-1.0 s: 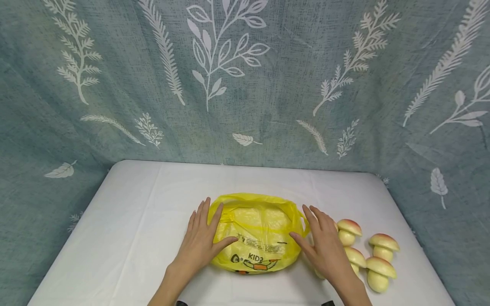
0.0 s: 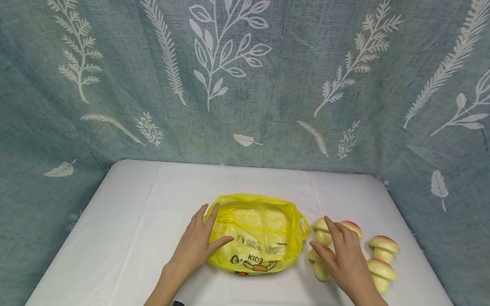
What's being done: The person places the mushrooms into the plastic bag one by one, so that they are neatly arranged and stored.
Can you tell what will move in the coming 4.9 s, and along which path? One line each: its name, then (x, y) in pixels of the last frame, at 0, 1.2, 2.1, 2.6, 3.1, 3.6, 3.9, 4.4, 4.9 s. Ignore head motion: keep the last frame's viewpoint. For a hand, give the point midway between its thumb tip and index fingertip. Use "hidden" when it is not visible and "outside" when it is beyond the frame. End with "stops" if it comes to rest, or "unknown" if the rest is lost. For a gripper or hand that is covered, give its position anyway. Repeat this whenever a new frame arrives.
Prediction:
left hand: (232, 218) (232, 220) (229, 223) (227, 226) (224, 221) (221, 222) stops
right hand: (321, 228) (334, 240) (332, 251) (331, 255) stops

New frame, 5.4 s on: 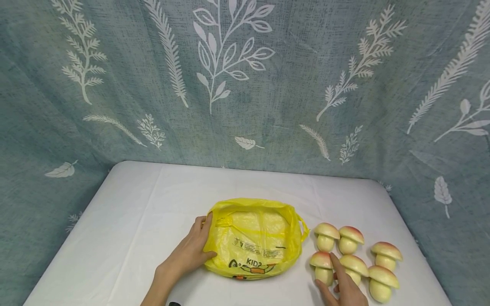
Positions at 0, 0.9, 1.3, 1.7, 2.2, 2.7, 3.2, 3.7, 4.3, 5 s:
cream mushroom with reddish cap: (323, 268) (323, 268) (323, 267) (325, 265) (322, 256) (310, 246) (294, 236) (279, 229) (272, 224) (271, 223)
right hand: (325, 262) (325, 263) (326, 263) (328, 261) (327, 253) (314, 244) (298, 234) (285, 226) (277, 220) (278, 220)

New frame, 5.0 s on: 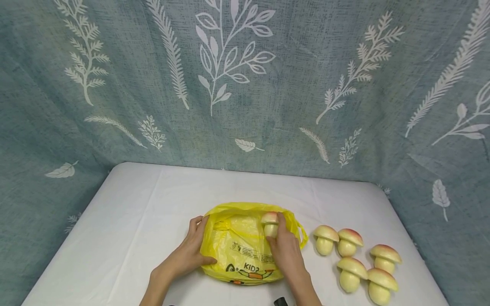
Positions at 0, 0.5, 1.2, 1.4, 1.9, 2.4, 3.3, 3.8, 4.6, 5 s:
right hand: (277, 222) (277, 222) (278, 220) (279, 220) (283, 220) (308, 227) (354, 257) (356, 265) (352, 265) (349, 265)

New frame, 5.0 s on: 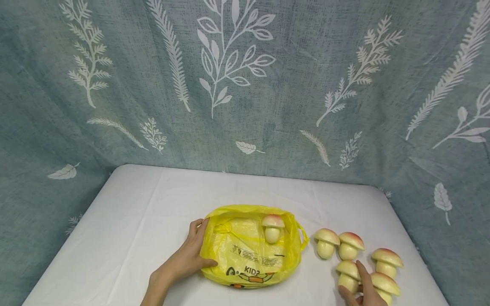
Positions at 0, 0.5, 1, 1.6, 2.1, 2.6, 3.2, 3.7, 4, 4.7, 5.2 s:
cream mushroom with pale cap: (349, 277) (348, 274) (340, 266) (316, 251) (284, 239) (263, 231) (251, 228) stops
right hand: (350, 269) (351, 265) (341, 257) (317, 244) (288, 235) (266, 226) (256, 223) (256, 221) stops

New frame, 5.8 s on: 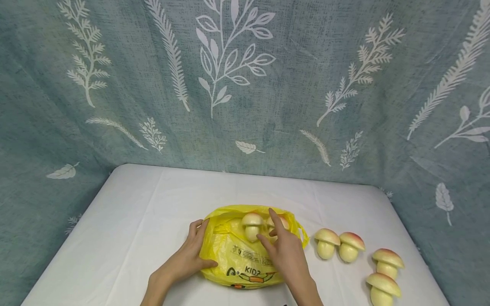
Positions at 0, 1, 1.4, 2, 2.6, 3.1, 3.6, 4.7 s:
cream mushroom with pink-tinged cap: (326, 243) (326, 243) (326, 243) (326, 243) (326, 244) (325, 244) (326, 244) (317, 238)
right hand: (269, 220) (319, 224) (331, 236) (334, 241) (332, 241) (331, 240) (331, 239) (323, 236)

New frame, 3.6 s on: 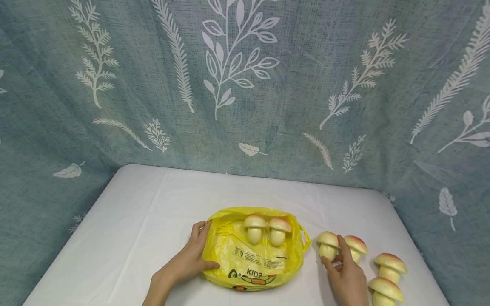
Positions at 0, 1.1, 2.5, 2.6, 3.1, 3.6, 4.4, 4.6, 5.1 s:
cream mushroom with pink-tinged cap: (328, 247) (319, 240) (277, 233) (274, 232) (253, 230) (237, 230) (230, 226) stops
right hand: (334, 242) (325, 238) (283, 232) (280, 231) (259, 227) (244, 226) (237, 223) stops

